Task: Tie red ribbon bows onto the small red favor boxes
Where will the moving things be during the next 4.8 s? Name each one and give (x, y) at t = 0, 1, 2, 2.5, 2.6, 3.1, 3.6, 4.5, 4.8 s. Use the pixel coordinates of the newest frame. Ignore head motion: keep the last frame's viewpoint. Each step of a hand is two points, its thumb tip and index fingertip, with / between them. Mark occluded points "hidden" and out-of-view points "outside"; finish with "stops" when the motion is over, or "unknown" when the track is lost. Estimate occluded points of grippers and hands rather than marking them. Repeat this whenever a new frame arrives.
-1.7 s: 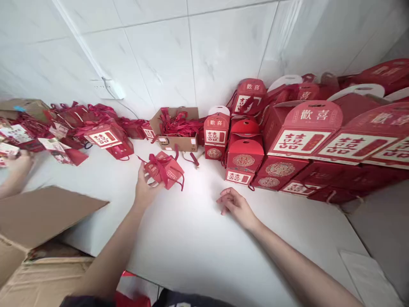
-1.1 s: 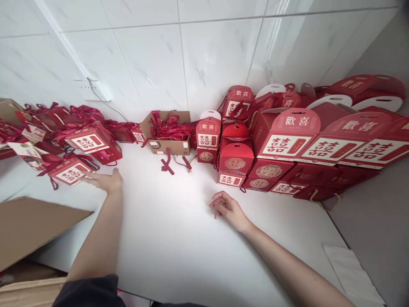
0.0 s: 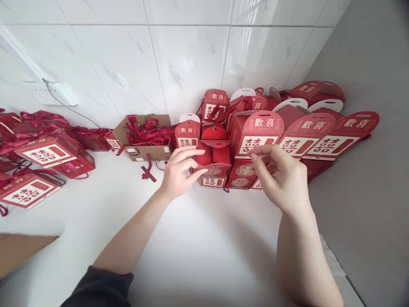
small red favor box with cord handle: (212, 158) (188, 203) (184, 199) (193, 206) (193, 205) (189, 198) (187, 197) (185, 189) (185, 189)
red satin ribbon: hidden hidden hidden hidden hidden hidden hidden (151, 123) (208, 169)
left hand: (204, 168)/(197, 173) (186, 221)/(191, 216) (185, 215)/(184, 217) (187, 223)/(190, 207) (186, 219)/(190, 201) (175, 194)/(183, 187) (175, 183)/(181, 181) (148, 118)/(144, 108) (203, 177)/(200, 171)
right hand: (255, 158)/(252, 156) (192, 216)/(189, 214) (192, 211)/(189, 198) (196, 191)/(187, 182) (196, 192)/(187, 179) (200, 189)/(191, 190) (195, 199)/(190, 196) (205, 187)/(201, 188) (203, 177)/(197, 184)

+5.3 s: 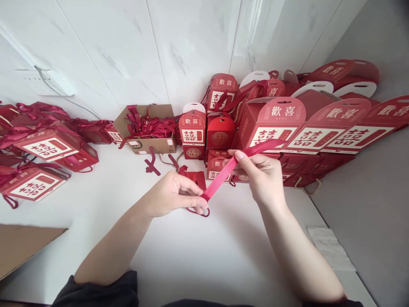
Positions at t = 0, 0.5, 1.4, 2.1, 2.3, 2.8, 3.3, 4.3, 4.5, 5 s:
small red favor box with cord handle: (192, 184) (192, 184) (192, 184) (193, 190) (192, 190) (193, 191) (192, 190) (179, 198) (181, 199) (199, 196)
red satin ribbon: (224, 175) (242, 187) (233, 197) (241, 220) (240, 215) (237, 214) (237, 215) (213, 210) (209, 213) (208, 205)
left hand: (209, 206)/(208, 207) (204, 235)/(211, 234) (201, 237)/(219, 236) (186, 181)/(190, 182) (190, 184)/(195, 183) (195, 187)/(197, 181) (195, 182)/(195, 185) (189, 187)/(187, 189) (190, 187)/(188, 189) (191, 184)/(199, 168)
right hand: (238, 153)/(230, 161) (298, 137)/(283, 143) (296, 138)/(286, 138) (228, 176)/(215, 168) (223, 176)/(212, 173) (226, 173)/(212, 171) (217, 179)/(208, 179) (198, 191)/(202, 193) (197, 196)/(200, 190) (204, 186)/(195, 188)

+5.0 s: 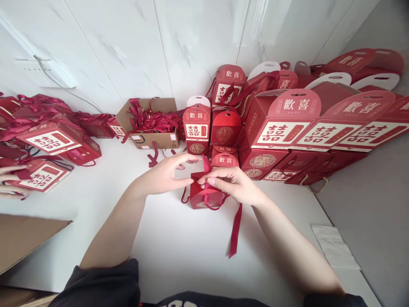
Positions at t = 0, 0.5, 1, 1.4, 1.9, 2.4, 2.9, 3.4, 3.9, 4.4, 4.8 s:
red satin ribbon: (213, 201) (212, 199) (211, 195) (211, 198) (213, 200) (215, 202) (214, 190) (212, 187) (210, 185) (213, 185) (214, 189)
left hand: (195, 179)/(204, 163) (200, 182)/(206, 179) (199, 169)/(193, 179) (204, 166)/(201, 176) unknown
right hand: (209, 181)/(200, 183) (210, 173)/(207, 185) (204, 177)/(202, 188) (203, 178)/(200, 188) (212, 177)/(207, 173) (217, 202)/(221, 206) (218, 189)/(217, 192) (224, 192)/(226, 191) (214, 188)/(220, 187) (236, 194)/(243, 193) (215, 174)/(220, 195)

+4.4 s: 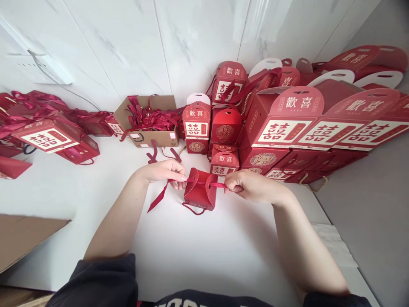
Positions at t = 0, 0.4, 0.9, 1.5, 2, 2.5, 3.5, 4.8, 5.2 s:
small red favor box with cord handle: (201, 189) (201, 190) (200, 190) (199, 189) (198, 190) (201, 195) (202, 199) (202, 197) (202, 194)
red satin ribbon: (212, 184) (214, 188) (211, 188) (204, 184) (203, 185) (196, 179) (212, 162) (207, 166) (212, 157)
left hand: (188, 180)/(182, 185) (195, 184)/(188, 188) (195, 184)/(188, 189) (188, 186)/(179, 192) (174, 188)/(170, 191) (184, 170)/(189, 169) (214, 154)/(208, 155) (209, 152)/(213, 159) (194, 203)/(212, 169)
right hand: (236, 193)/(243, 192) (215, 172)/(220, 194) (210, 188)/(218, 191) (211, 184)/(215, 180) (215, 184)/(217, 181) (227, 160)/(229, 155) (222, 143)/(225, 138) (211, 160)/(214, 161) (218, 145)/(223, 151)

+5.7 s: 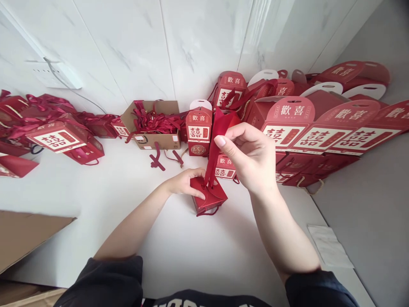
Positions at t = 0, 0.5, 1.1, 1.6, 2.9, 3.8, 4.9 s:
small red favor box with cord handle: (208, 195) (209, 199) (213, 190) (213, 191) (211, 198) (215, 200) (215, 201)
red satin ribbon: (214, 153) (213, 151) (215, 148) (219, 146) (223, 151) (226, 154) (213, 179)
left hand: (205, 199)/(210, 186) (206, 205)/(216, 196) (218, 191)/(221, 181) (220, 200)/(224, 176) (211, 203)/(217, 194) (216, 198)/(219, 196) (217, 196)/(219, 195)
right hand: (217, 138)/(223, 147) (215, 130)/(220, 139) (218, 128)/(222, 138) (224, 128)/(229, 137) (232, 127)/(236, 135) (233, 132)/(237, 140) (221, 186)/(217, 186)

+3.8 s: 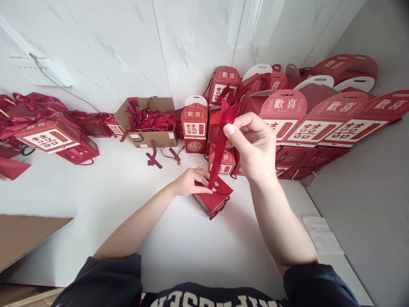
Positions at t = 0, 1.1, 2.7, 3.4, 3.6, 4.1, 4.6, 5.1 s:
small red favor box with cord handle: (212, 195) (211, 196) (209, 186) (211, 193) (206, 204) stops
red satin ribbon: (220, 148) (209, 175) (196, 178) (186, 196) (186, 199) (192, 201) stops
left hand: (213, 193)/(215, 191) (213, 192)/(215, 191) (213, 184)/(212, 189) (211, 194)/(202, 196) (208, 193)/(202, 194) (204, 199)/(201, 201) (201, 198)/(206, 199) (202, 198)/(207, 198)
right hand: (226, 126)/(231, 134) (217, 181)/(214, 181) (193, 206)/(190, 207) (173, 216)/(174, 218) (194, 188)/(194, 187) (207, 191)/(212, 190) (215, 211)/(215, 213) (215, 211)/(217, 215)

